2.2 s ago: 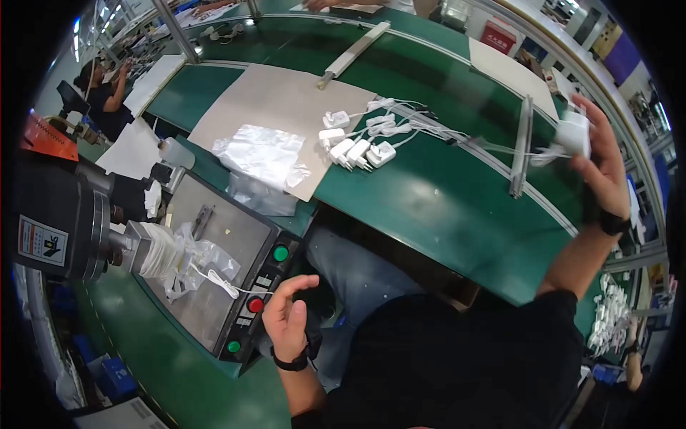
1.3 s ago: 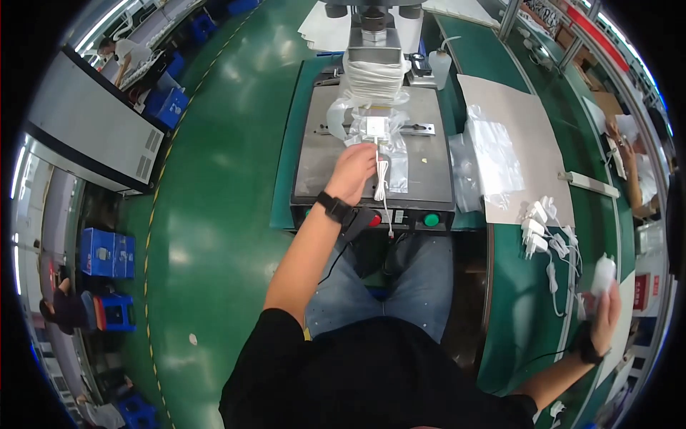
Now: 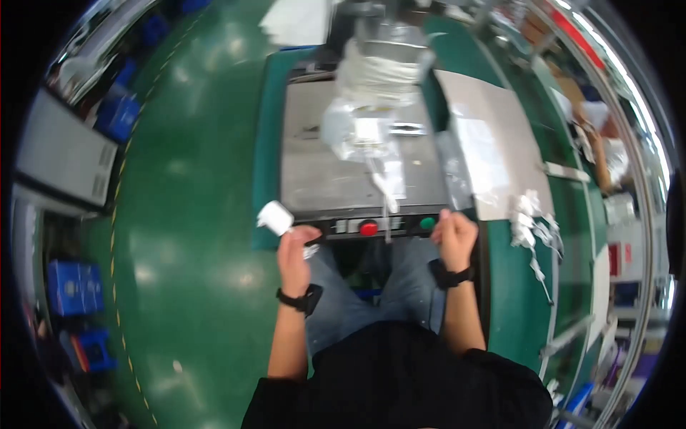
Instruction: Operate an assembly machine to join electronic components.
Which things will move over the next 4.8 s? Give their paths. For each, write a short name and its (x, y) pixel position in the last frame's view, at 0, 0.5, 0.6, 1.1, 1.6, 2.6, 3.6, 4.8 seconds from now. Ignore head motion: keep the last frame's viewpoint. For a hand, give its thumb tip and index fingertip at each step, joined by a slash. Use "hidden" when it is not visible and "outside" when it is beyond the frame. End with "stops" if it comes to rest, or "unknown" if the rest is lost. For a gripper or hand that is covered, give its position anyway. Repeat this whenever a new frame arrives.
white power adapter with cable: (275, 218) (531, 285) (601, 349) (577, 366) hidden hidden hidden hidden
white power adapter with cable: (368, 131) (368, 131) (368, 131) (368, 131) (366, 129) (286, 246) (617, 309) (572, 371)
white power adapter with cable: (534, 239) (534, 239) (534, 239) (534, 239) (580, 256) (371, 125) stops
white power adapter with cable: hidden hidden hidden hidden hidden hidden (552, 237) (579, 236)
left hand: (297, 235)/(310, 237) (466, 308)/(473, 294) (471, 301)/(481, 287) (385, 270)/(390, 273) (360, 145)/(365, 144) (301, 264)/(314, 266) (458, 304)/(462, 295) (352, 155)/(360, 154)
right hand: (431, 207)/(425, 216) (536, 322)/(546, 276) (598, 357)/(612, 331) (567, 288)/(570, 281) (569, 267)/(566, 244) (364, 143)/(371, 129) (601, 333)/(607, 317) (573, 248)/(575, 235)

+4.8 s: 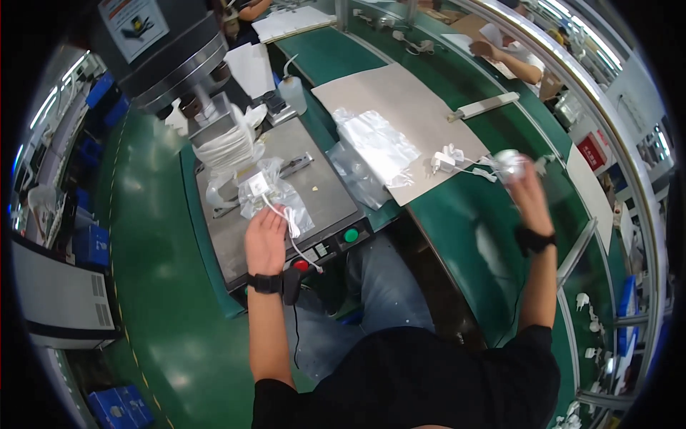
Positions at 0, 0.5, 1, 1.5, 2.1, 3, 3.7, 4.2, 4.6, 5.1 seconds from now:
white power adapter with cable: (257, 184) (247, 267) (255, 337) (226, 295) (524, 227) hidden hidden hidden hidden hidden
white power adapter with cable: (508, 164) (299, 198) (265, 179) (258, 186) (258, 186) (258, 186) (251, 254) (258, 330) (242, 281) (297, 261)
white power adapter with cable: hidden (553, 189) (553, 189) (553, 189) (553, 189) (564, 187) (295, 182) (266, 179) (258, 185) (258, 185)
left hand: (258, 212)/(266, 207) (279, 273)/(291, 267) (278, 328)/(288, 322) (249, 292)/(260, 285) (381, 295)/(387, 282) (298, 256)/(303, 252) (262, 272)/(278, 283) (267, 343)/(278, 348) (251, 295)/(263, 294) (303, 294)/(310, 287)
right hand: (515, 178)/(513, 163) (314, 198)/(322, 212) (268, 197)/(270, 180) (338, 221)/(339, 223) (495, 257)/(497, 229) (561, 186)/(564, 180) (299, 184)/(296, 169) (269, 179)/(275, 165) (315, 197)/(327, 200) (290, 297)/(286, 264)

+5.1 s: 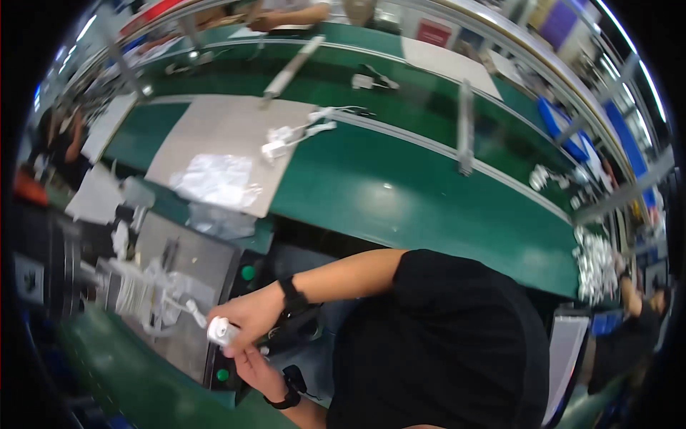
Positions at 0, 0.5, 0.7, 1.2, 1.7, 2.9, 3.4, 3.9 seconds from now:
white power adapter with cable: (222, 330) (528, 112) (543, 178) hidden hidden hidden hidden hidden
white power adapter with cable: (158, 294) (158, 294) (158, 294) (158, 294) (162, 298) (209, 377) (201, 371) (510, 87)
white power adapter with cable: (362, 82) (362, 82) (362, 82) (366, 82) (227, 251) (159, 294) stops
left hand: (248, 351)/(250, 340) (271, 321)/(278, 313) (271, 331)/(278, 326) (258, 325)/(262, 321) (173, 303)/(181, 291) (227, 378)/(231, 368) (220, 374)/(219, 365) (262, 319)/(265, 309)
right hand: (228, 367)/(211, 342) (520, 121)/(529, 103) (464, 113)/(466, 109) (371, 90)/(372, 82) (243, 236)/(234, 244) (184, 298)/(165, 282) (247, 334)/(234, 311) (513, 104)/(512, 83)

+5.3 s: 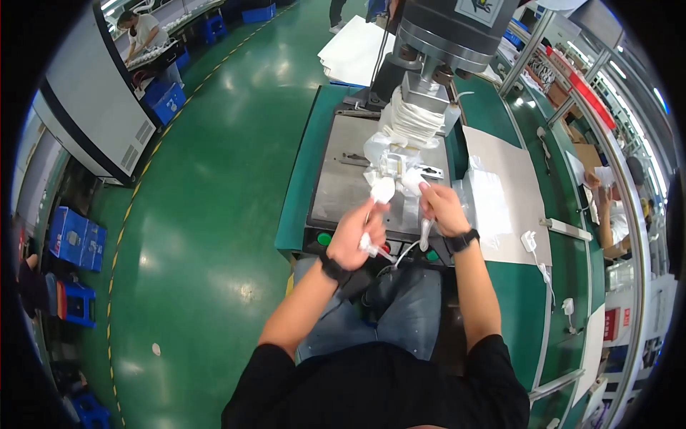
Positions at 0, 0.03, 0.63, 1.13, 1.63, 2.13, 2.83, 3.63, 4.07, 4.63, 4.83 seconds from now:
white power adapter with cable: (383, 189) (376, 197) (306, 241) (306, 216) (542, 283) (546, 424) hidden hidden hidden hidden hidden
white power adapter with cable: (414, 180) (408, 173) (400, 163) (397, 166) (397, 166) (397, 166) (397, 166) (311, 263) (312, 229) (331, 222) (478, 272)
white power adapter with cable: (568, 307) (568, 307) (568, 307) (568, 307) (568, 307) (568, 307) (599, 293) (397, 164) (397, 165) (402, 171) (402, 171)
left hand: (372, 201)/(388, 209) (363, 212)/(381, 219) (314, 261)/(326, 267) (312, 237)/(323, 243) (430, 314)/(440, 299) (399, 286)/(404, 287) (383, 184)/(388, 181) (318, 279)/(327, 288) (317, 249)/(325, 254) (340, 246)/(348, 242) (416, 294)/(424, 283)
right hand: (428, 192)/(423, 205) (421, 182)/(416, 195) (387, 178)/(400, 165) (428, 253)/(432, 266) (522, 311)/(528, 282) (557, 419)/(562, 415) (592, 304)/(593, 295) (390, 176)/(399, 168) (399, 186)/(407, 165) (405, 269)/(417, 246) (457, 295)/(457, 271)

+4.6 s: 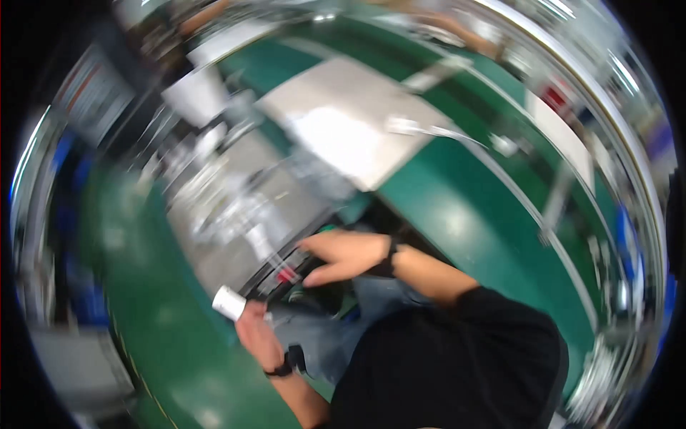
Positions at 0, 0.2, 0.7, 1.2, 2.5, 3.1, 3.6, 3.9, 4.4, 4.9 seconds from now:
white power adapter with cable: (228, 302) (345, 240) (595, 230) hidden hidden hidden hidden hidden hidden hidden
white power adapter with cable: (238, 214) (238, 214) (238, 214) (238, 214) (245, 323) (226, 305) (541, 142) (595, 218) hidden hidden
white power adapter with cable: (504, 144) (504, 144) (504, 144) (509, 130) (228, 200) (225, 208) stops
left hand: (256, 307)/(258, 296) (332, 292)/(332, 274) (333, 282)/(340, 280) (277, 268)/(279, 261) (262, 326)/(267, 320) (243, 315)/(251, 307) (329, 290)/(330, 270) (321, 284)/(329, 281) (313, 289)/(320, 283) (232, 216)/(243, 210)
right hand: (308, 278)/(303, 246) (350, 277)/(333, 252) (596, 219)/(601, 211) (510, 136)/(508, 129) (237, 221)/(234, 197) (320, 237)/(330, 237) (532, 181)/(521, 146) (602, 216)/(602, 210) (494, 124)/(492, 117) (499, 133)/(482, 121)

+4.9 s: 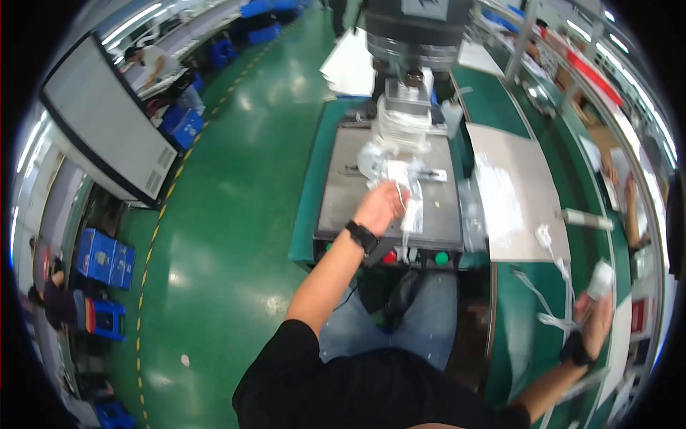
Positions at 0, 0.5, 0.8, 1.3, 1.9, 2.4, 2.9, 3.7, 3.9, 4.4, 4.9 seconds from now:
white power adapter with cable: (398, 172) (347, 245) (332, 266) (323, 237) (407, 242) (596, 422) hidden hidden hidden hidden hidden
white power adapter with cable: (600, 279) (402, 171) (400, 171) (398, 172) (398, 172) (398, 172) (398, 172) (397, 174) (381, 214) (326, 275) (324, 230)
white power adapter with cable: (543, 236) (543, 236) (543, 236) (543, 236) (543, 236) (543, 236) (545, 236) (533, 281) (420, 200) (399, 172) (398, 172)
left hand: (392, 182)/(402, 186) (354, 262)/(367, 271) (339, 284)/(348, 290) (326, 255)/(336, 256) (388, 270)/(394, 267) (410, 293)/(417, 295) (396, 296)/(402, 298) (393, 188)/(403, 194) (376, 236)/(389, 240) (334, 294)/(342, 296) (329, 248)/(338, 252)
right hand: (595, 295)/(592, 280) (401, 178)/(405, 179) (393, 185)/(402, 177) (424, 209)/(429, 199) (394, 258)/(393, 238) outside/(603, 418) (560, 266)/(562, 263) (525, 302)/(516, 268) (427, 210)/(428, 218) (393, 185)/(401, 177) (445, 246)/(440, 262)

